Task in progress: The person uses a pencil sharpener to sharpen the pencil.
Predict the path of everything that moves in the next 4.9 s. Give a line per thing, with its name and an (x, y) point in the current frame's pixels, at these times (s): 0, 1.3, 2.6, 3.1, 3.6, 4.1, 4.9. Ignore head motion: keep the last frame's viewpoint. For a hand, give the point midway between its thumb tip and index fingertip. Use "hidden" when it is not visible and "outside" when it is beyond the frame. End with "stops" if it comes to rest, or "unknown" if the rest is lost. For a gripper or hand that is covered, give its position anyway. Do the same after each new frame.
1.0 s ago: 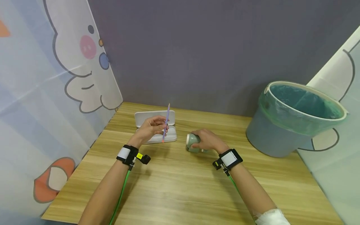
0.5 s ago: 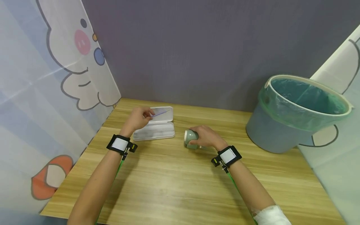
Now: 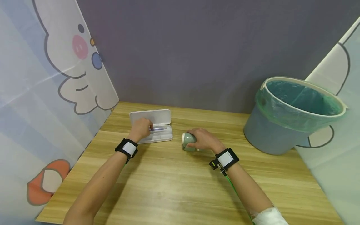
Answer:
green pencil sharpener: (190, 142) (191, 142) (202, 140) (200, 140) (200, 140) (197, 139) (195, 147)
transparent shavings drawer: hidden hidden (189, 139) (187, 140) (186, 140) (181, 138) (177, 134)
left hand: (147, 131) (168, 133) (190, 144) (188, 143) (185, 142) (180, 140) (174, 134)
right hand: (185, 141) (187, 141) (199, 140) (198, 140) (197, 140) (195, 138) (191, 147)

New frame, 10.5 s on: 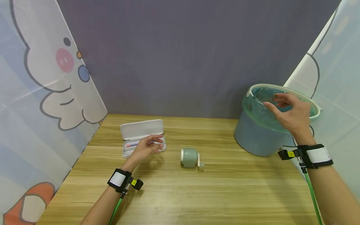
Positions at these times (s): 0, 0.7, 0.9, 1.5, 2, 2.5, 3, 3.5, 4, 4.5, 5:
green pencil sharpener: (190, 157) (190, 157) (190, 157) (190, 157) (190, 157) (190, 157) (189, 157) (191, 153) (196, 146) stops
transparent shavings drawer: (265, 100) (220, 118) (208, 123) (184, 139) (179, 143) (169, 145) (167, 149) (169, 149) (175, 147) (179, 149) (180, 150)
left hand: (161, 142) (167, 144) (170, 143) (176, 143) (175, 145) (165, 147) (163, 151) (164, 151) (171, 148) (175, 151) (177, 151)
right hand: (274, 100) (228, 122) (214, 127) (189, 143) (184, 147) (187, 153) (188, 157) (189, 154) (197, 147) stops

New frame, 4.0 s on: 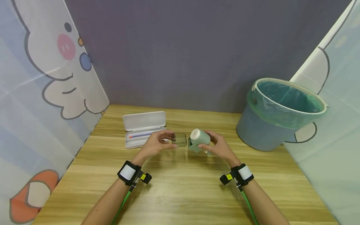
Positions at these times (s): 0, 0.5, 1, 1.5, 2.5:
green pencil sharpener: (199, 140) (198, 142) (199, 141) (194, 143) (192, 144)
transparent shavings drawer: (179, 140) (183, 143) (184, 144) (183, 146) (185, 150)
left hand: (174, 141) (179, 144) (181, 144) (184, 146) (186, 149)
right hand: (200, 141) (198, 142) (198, 142) (194, 143) (191, 144)

